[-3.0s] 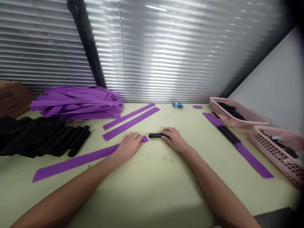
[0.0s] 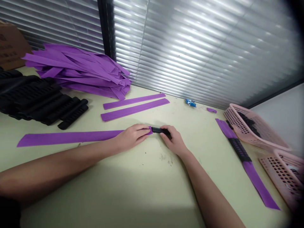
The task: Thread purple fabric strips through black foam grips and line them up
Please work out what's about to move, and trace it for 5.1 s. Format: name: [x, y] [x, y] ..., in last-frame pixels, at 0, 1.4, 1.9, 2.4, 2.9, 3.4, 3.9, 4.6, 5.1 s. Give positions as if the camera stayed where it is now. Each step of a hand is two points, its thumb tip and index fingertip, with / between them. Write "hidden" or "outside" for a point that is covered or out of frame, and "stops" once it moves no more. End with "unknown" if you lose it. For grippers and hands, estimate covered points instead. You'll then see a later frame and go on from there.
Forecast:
black foam grip: [161, 131] [162, 130] [162, 130] [161, 131] [161, 130] [158, 131] [158, 131] [156, 132] [154, 134]
left hand: [147, 136]/[153, 133] [147, 134]/[155, 128] [147, 132]/[156, 127] [146, 131]/[155, 126] [147, 133]/[156, 126] [146, 132]/[150, 132] [147, 131]/[150, 131] [147, 131]/[148, 132] [143, 136]/[149, 118]
right hand: [162, 134]/[161, 128] [161, 133]/[158, 128] [161, 133]/[159, 127] [159, 134]/[158, 128] [159, 133]/[158, 127] [159, 134]/[157, 129] [159, 134]/[157, 129] [158, 136]/[155, 130] [156, 137]/[153, 132]

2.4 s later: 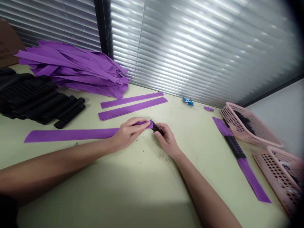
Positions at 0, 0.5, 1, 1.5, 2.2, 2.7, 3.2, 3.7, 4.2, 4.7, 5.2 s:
purple fabric strip: [88, 134] [87, 134] [84, 133] [81, 137] [80, 136] [79, 135] [79, 132] [83, 134] [87, 131] stops
black foam grip: [158, 129] [158, 129] [156, 129] [156, 130] [154, 130] [152, 132] [154, 130] [154, 132] [158, 129] stops
left hand: [143, 130]/[152, 124] [144, 131]/[153, 124] [143, 130]/[148, 130] [144, 129]/[147, 130] [145, 129]/[146, 131] [141, 134]/[147, 117] [141, 132]/[141, 128] [144, 133]/[144, 131] [142, 133]/[141, 132] [142, 132]/[142, 134] [142, 130]/[144, 131]
right hand: [156, 132]/[155, 126] [156, 131]/[155, 126] [157, 132]/[155, 127] [157, 133]/[154, 128] [156, 134]/[153, 128] [154, 136]/[151, 130] [156, 133]/[153, 128] [155, 134]/[152, 129] [160, 132]/[157, 126] stops

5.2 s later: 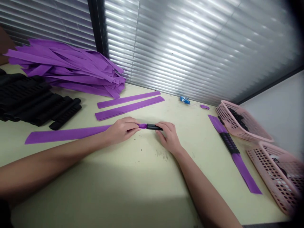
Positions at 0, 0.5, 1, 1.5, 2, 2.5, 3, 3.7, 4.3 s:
purple fabric strip: [85, 132] [86, 132] [87, 134] [88, 134] [86, 134] [87, 134] [89, 133] [90, 134] [96, 131]
right hand: [158, 131]/[155, 125] [159, 130]/[156, 126] [157, 132]/[154, 126] [152, 133]/[151, 126] [151, 134]/[151, 126] [149, 135]/[148, 126] [152, 132]/[152, 124] [149, 134]/[149, 126] [156, 130]/[155, 122]

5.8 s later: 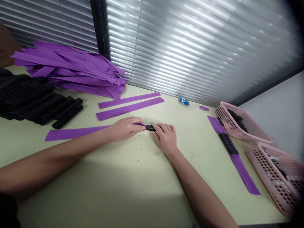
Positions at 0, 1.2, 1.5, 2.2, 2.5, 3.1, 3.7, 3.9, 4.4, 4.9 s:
purple fabric strip: [93, 130] [98, 132] [100, 128] [102, 127] [102, 128] [105, 126] stops

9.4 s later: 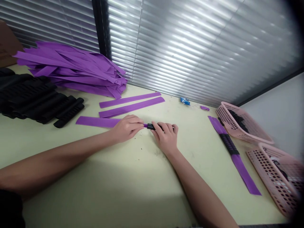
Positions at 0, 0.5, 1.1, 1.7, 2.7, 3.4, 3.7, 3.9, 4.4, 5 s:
black foam grip: [153, 127] [153, 127] [152, 127] [149, 126] [148, 129] [148, 131] stops
left hand: [143, 127]/[145, 129] [142, 128]/[146, 130] [142, 126]/[145, 128] [141, 127]/[145, 129] [136, 131]/[140, 132] stops
right hand: [153, 130]/[153, 123] [154, 129]/[153, 123] [152, 130]/[151, 124] [149, 129]/[149, 124] [149, 132]/[149, 126] [149, 133]/[149, 127] stops

